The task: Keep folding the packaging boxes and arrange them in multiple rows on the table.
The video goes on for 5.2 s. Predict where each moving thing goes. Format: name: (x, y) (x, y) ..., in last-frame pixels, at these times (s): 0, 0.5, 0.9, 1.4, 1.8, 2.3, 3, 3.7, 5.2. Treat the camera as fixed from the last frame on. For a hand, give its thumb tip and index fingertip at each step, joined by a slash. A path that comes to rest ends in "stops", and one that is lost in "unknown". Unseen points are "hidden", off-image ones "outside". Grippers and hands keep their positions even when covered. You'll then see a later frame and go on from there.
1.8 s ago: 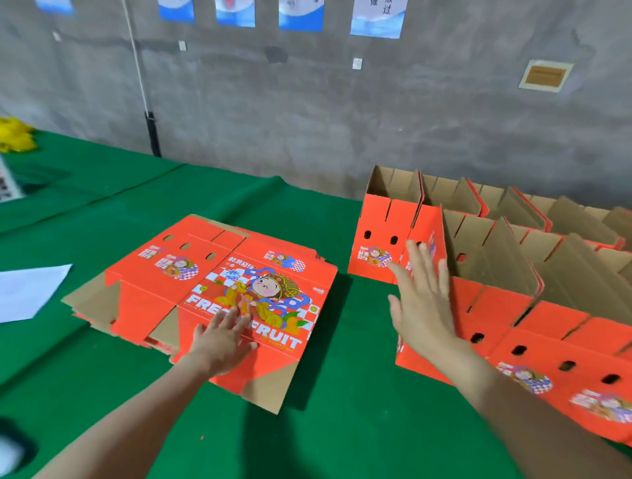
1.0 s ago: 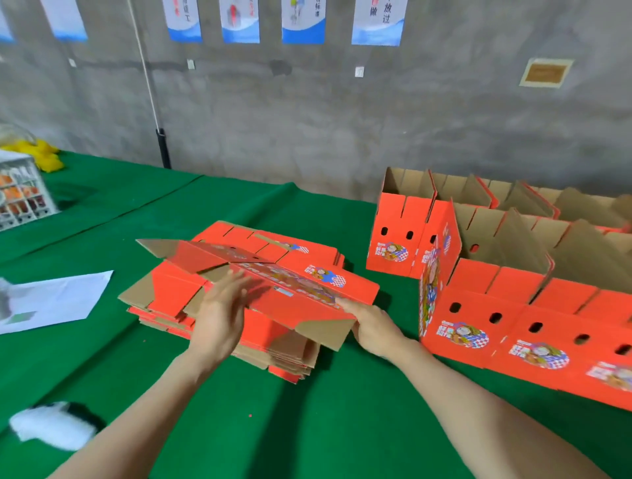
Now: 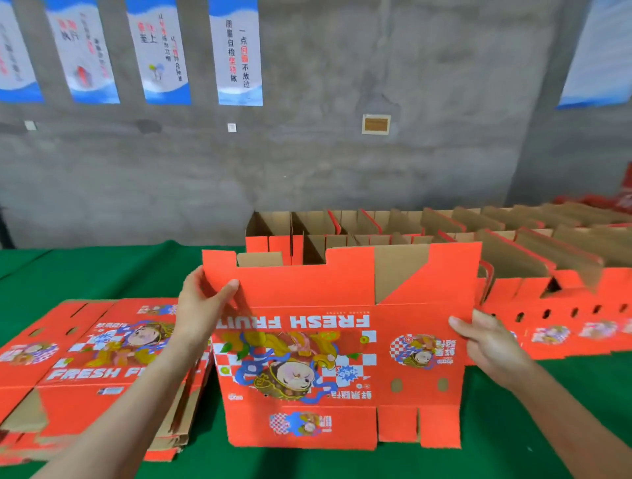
orange Fresh Fruit cardboard box: (338, 346) (383, 358) (389, 356) (386, 355) (388, 347) (412, 352) (422, 390) (411, 400) (409, 394)
left hand: (233, 282)/(230, 276) (292, 325)/(286, 305) (303, 316)/(297, 294) (300, 309)/(298, 295) (298, 267)/(315, 290) (329, 268)/(321, 326) (335, 324)/(339, 314) (333, 354)/(316, 321) (351, 335)/(354, 304)
right hand: (447, 322)/(434, 313) (494, 341)/(483, 334) (460, 310)/(465, 291) (428, 300)/(434, 308) (446, 278)/(466, 307) (484, 278)/(472, 292) (501, 319)/(528, 360) (431, 346)/(422, 308) (453, 337)/(450, 343)

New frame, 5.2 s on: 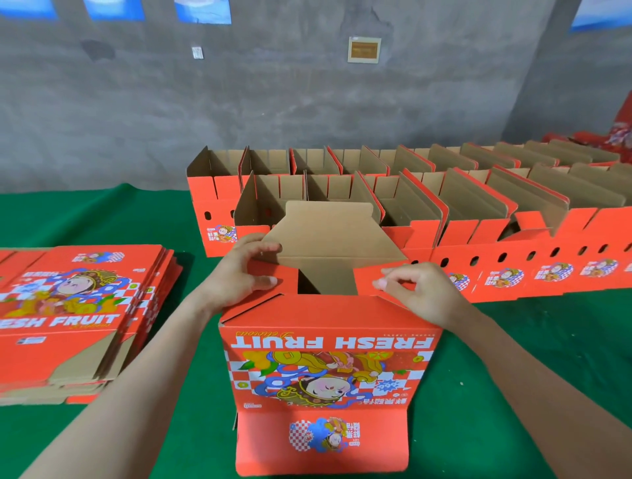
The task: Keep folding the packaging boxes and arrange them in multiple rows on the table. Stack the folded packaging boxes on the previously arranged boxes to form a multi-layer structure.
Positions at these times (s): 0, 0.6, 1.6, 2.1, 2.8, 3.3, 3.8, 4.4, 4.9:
orange Fresh Fruit cardboard box: (328, 341) (328, 344) (328, 346) (326, 288) (326, 174) (365, 167) (372, 150) (496, 118) (516, 118)
left hand: (273, 282)/(279, 249) (294, 289)/(275, 269) (255, 266)/(255, 282) (205, 205)/(214, 229) (166, 140)/(206, 159) (321, 195)/(345, 219) (334, 190)/(341, 195) (453, 185)/(449, 179) (445, 195)/(442, 182)
right hand: (380, 282)/(377, 289) (369, 282)/(365, 255) (411, 253)/(397, 267) unknown

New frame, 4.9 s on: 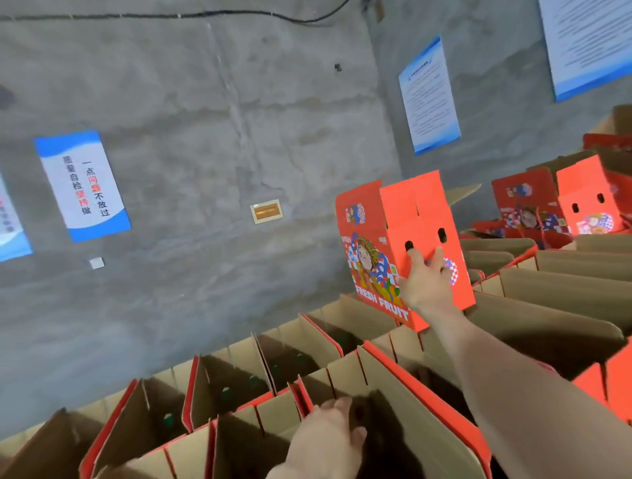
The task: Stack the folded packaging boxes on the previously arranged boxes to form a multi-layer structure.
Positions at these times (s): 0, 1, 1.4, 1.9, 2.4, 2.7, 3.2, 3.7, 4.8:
orange Fresh Fruit cardboard box: (403, 255) (374, 287) stops
left hand: (364, 419)/(353, 385) outside unknown
right hand: (399, 277)/(409, 244) outside unknown

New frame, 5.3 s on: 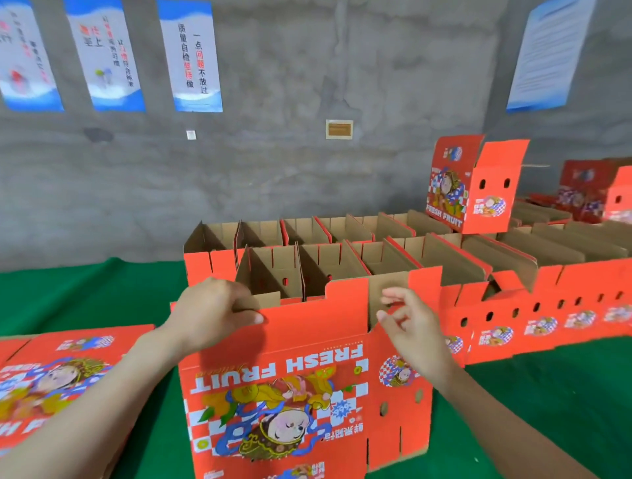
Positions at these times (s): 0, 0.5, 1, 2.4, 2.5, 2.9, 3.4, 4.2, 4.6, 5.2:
orange Fresh Fruit cardboard box: (311, 380) (303, 391) (341, 394) (333, 429) (330, 420) (330, 421) (327, 417) (331, 429) stops
left hand: (266, 312)/(254, 309) (245, 296)/(225, 311) (194, 289)/(190, 316) (219, 399)/(249, 345) (220, 400)/(245, 331) (258, 349)/(270, 359) (268, 363)/(264, 314) (262, 362)/(267, 324) (287, 365)/(267, 356) (291, 376)/(277, 325)
right hand: (379, 313)/(382, 295) (353, 323)/(372, 346) (411, 329)/(414, 344) (327, 370)/(321, 323) (331, 367)/(334, 313) (335, 375)/(335, 317) (418, 309)/(453, 262) (410, 353)/(409, 367) (360, 344)/(351, 318) (358, 355)/(349, 317)

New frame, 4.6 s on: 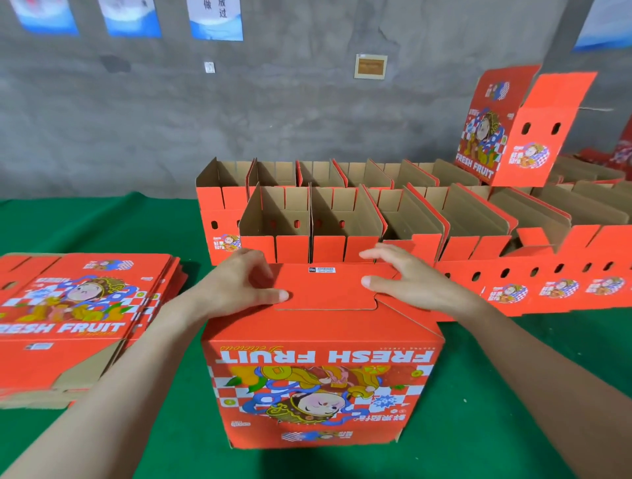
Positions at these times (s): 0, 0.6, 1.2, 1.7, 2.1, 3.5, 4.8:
orange Fresh Fruit cardboard box: (321, 351) (323, 352) (321, 344) (313, 347) (312, 313) (336, 172) (436, 146)
left hand: (286, 293)/(267, 284) (291, 305)/(281, 258) (276, 274)/(265, 237) (258, 298)/(256, 286) (217, 277)/(222, 279) (306, 222)/(337, 228) (399, 213)/(391, 206)
right hand: (362, 281)/(355, 257) (359, 293)/(354, 256) (365, 289)/(360, 256) (415, 333)/(406, 362) (442, 315)/(416, 351) (368, 253)/(389, 193) (428, 150)/(451, 136)

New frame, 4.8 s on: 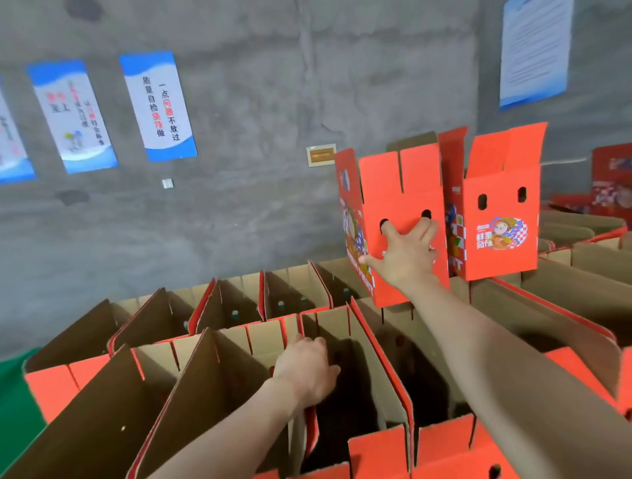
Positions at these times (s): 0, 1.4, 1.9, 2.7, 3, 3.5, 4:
orange Fresh Fruit cardboard box: (393, 222) (426, 221) stops
left hand: (337, 360)/(325, 344) (139, 457)/(163, 452) outside outside unknown
right hand: (360, 253)/(385, 228) (185, 346)/(188, 331) outside outside outside outside outside

